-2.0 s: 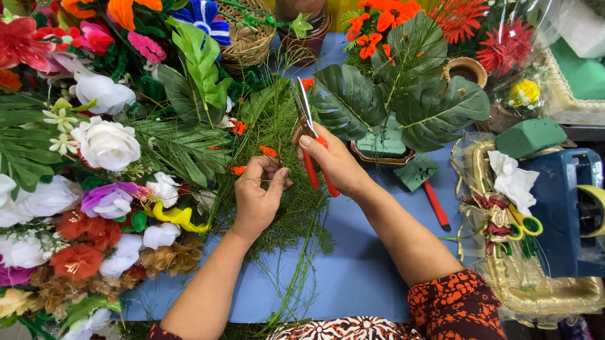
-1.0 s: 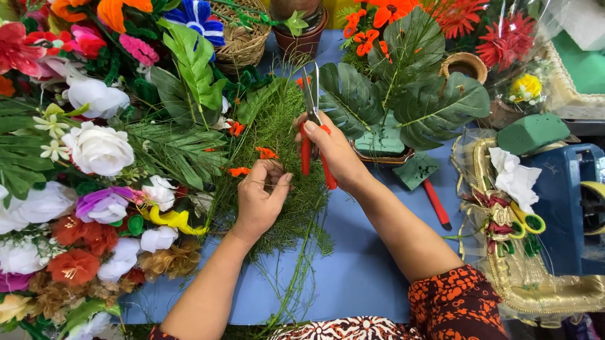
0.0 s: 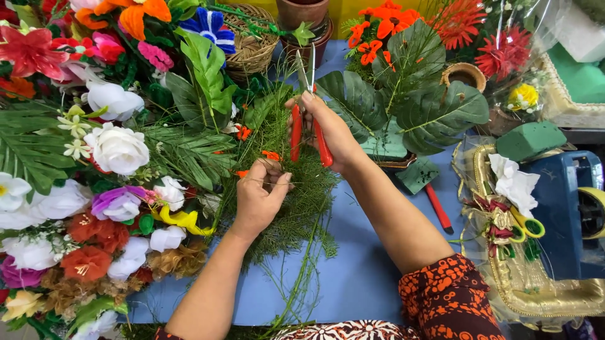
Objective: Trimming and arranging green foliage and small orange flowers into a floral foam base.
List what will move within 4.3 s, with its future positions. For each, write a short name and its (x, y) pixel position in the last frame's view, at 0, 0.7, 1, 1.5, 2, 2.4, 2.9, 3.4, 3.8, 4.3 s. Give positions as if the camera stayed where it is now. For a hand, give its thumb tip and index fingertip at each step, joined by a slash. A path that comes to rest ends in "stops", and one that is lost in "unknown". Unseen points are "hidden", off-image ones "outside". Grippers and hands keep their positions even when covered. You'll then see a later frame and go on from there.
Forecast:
red-handled pruning shears: (308, 106) (307, 91) (301, 92) (305, 96) (298, 116) (321, 122) (329, 142) (334, 128) (327, 133) (317, 149)
wispy green fern sprig: (280, 118) (280, 116) (276, 117) (276, 117) (256, 116) (248, 118) (248, 118) (246, 118) (244, 119) (249, 120)
left hand: (287, 173)/(281, 172) (288, 175)/(281, 175) (286, 173)/(279, 173) (285, 173)/(279, 173) (270, 163)/(266, 165) (283, 168)/(280, 167) (284, 168)/(283, 167) (282, 167)/(282, 166) (281, 167)/(281, 163) (286, 170)/(284, 166)
right hand: (306, 94)/(287, 105) (306, 80)/(285, 93) (303, 85)/(283, 91) (302, 84)/(287, 98) (294, 109)/(277, 114) (317, 120)/(299, 112) (323, 144)/(308, 134) (322, 128)/(310, 130) (318, 136)/(307, 130) (306, 160)/(297, 153)

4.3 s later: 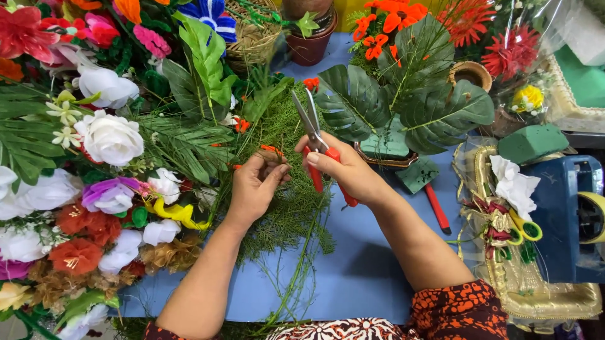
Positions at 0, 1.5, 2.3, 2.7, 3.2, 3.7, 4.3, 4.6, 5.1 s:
red-handled pruning shears: (319, 146) (329, 139) (344, 128) (330, 140) (347, 199) (375, 211) (378, 216) stops
wispy green fern sprig: (250, 113) (283, 112) (286, 112) (274, 106) (266, 112) (274, 113) (295, 125) (306, 132) (318, 137)
left hand: (285, 166)/(284, 162) (287, 167)/(286, 166) (286, 167)/(285, 167) (283, 165)/(281, 163) (277, 160)/(269, 157) (282, 163)/(273, 160) (296, 176)/(289, 174) (300, 182)/(294, 180) (303, 184)/(302, 182)
right hand: (307, 157)/(298, 149) (325, 132)/(306, 149) (331, 123)/(321, 128) (312, 149)/(309, 139) (333, 216)/(338, 190) (359, 231)/(373, 195) (351, 184)/(356, 163) (309, 162)/(316, 128) (307, 147)/(304, 133)

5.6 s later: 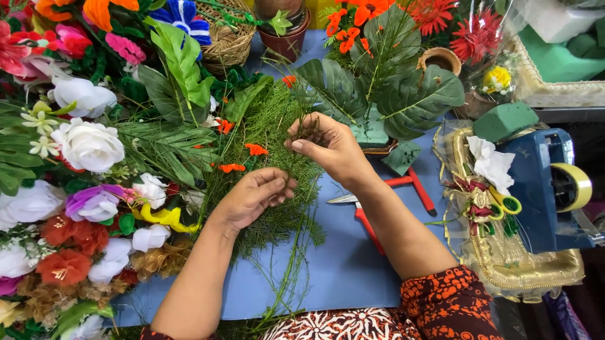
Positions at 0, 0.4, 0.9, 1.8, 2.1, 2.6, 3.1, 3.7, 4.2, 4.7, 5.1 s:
wispy green fern sprig: (301, 135) (312, 128) (331, 124) (342, 139) (342, 134) (346, 133) (348, 132) (278, 106) (255, 108) (250, 108) (249, 107)
left hand: (284, 179)/(291, 182) (292, 189)/(292, 185) (292, 187)/(290, 180) (291, 208)/(296, 210) (288, 194)/(292, 192) (285, 197)/(290, 196) (286, 196)/(289, 195) (270, 168)/(266, 161) (273, 166)/(269, 159) stops
right hand: (289, 142)/(288, 131) (309, 125)/(307, 120) (342, 103)/(341, 103) (351, 100)/(347, 114) (355, 100)/(350, 110) (361, 95)/(358, 110) (365, 94)/(362, 111) (387, 98)/(385, 90) (362, 207)/(372, 170) (363, 229)/(372, 184) (358, 225)/(356, 185)

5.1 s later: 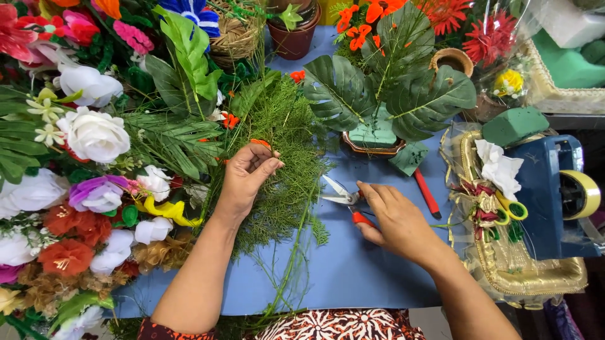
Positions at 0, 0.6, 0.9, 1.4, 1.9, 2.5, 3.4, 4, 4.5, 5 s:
red-handled pruning shears: (354, 202) (338, 196) (342, 191) (328, 155) (315, 157) (340, 144) (319, 146) (334, 139) (337, 133) (331, 133)
wispy green fern sprig: (257, 102) (251, 102) (250, 102) (247, 113) (282, 108) (240, 103) (250, 101) (278, 100) (285, 101) (286, 101)
left hand: (278, 160)/(275, 155) (274, 157)/(272, 153) (272, 155)/(270, 153) (274, 170)/(276, 169) (290, 178)/(292, 179) (275, 157)/(275, 155) (278, 161)/(279, 158) (281, 163)/(282, 159) stops
right hand: (362, 225)/(361, 185) (353, 214)/(341, 174) (362, 211)/(345, 167) (342, 179)/(338, 138) (327, 181)/(323, 138) (338, 163)/(328, 127) (318, 164)/(302, 159) (333, 158)/(317, 150) (335, 153)/(316, 147) (324, 144)/(311, 145)

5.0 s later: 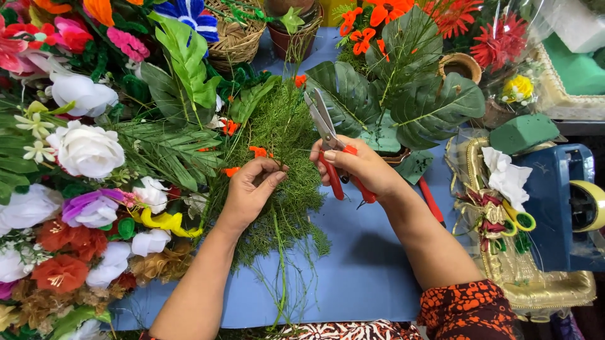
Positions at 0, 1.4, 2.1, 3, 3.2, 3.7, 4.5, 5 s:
red-handled pruning shears: (332, 145) (330, 146) (327, 147) (342, 138) (344, 136) (346, 134) (355, 128) (328, 146)
wispy green fern sprig: (285, 109) (260, 106) (280, 109) (290, 110) (298, 111) (306, 117) (287, 110) (245, 107)
left hand: (283, 172)/(282, 171) (275, 169)/(273, 168) (282, 174)/(282, 170) (286, 177)/(283, 175) (287, 178)/(284, 177) (290, 181)/(286, 181) (284, 176)/(282, 174) (268, 168)/(266, 165)
right hand: (324, 155)/(311, 156) (321, 157)/(311, 154) (316, 154)/(311, 160) (326, 146)/(321, 137) (328, 143)/(323, 138) (330, 140)/(327, 142) (340, 132)/(334, 126) (315, 153)/(311, 148)

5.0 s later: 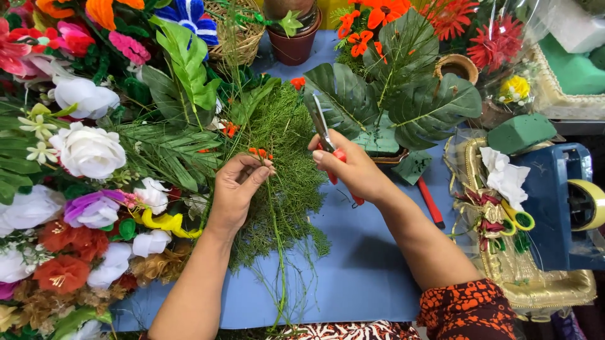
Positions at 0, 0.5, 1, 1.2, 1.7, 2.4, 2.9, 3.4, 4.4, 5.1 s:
red-handled pruning shears: (327, 146) (316, 155) (312, 161) (312, 160) (313, 157) (320, 150) (324, 147) (334, 140) (350, 129) (355, 126)
wispy green fern sprig: (246, 109) (235, 107) (235, 109) (243, 109) (244, 109) (244, 108) (244, 110) (274, 111) (313, 129) (316, 131)
left hand: (268, 168)/(267, 166) (263, 166)/(261, 163) (264, 164)/(261, 164) (268, 166)/(265, 166) (269, 166)/(266, 165) (270, 167)/(268, 164) (275, 169)/(268, 165) (278, 171)/(271, 168) (284, 183)/(278, 179) (285, 185)/(280, 180)
right hand: (315, 154)/(311, 149) (305, 164)/(303, 159) (300, 172)/(298, 163) (301, 169)/(299, 163) (302, 167)/(301, 167) (308, 164)/(302, 154) (311, 158)/(305, 146) (319, 149)/(313, 136) (335, 134)/(330, 125) (340, 126)/(335, 129)

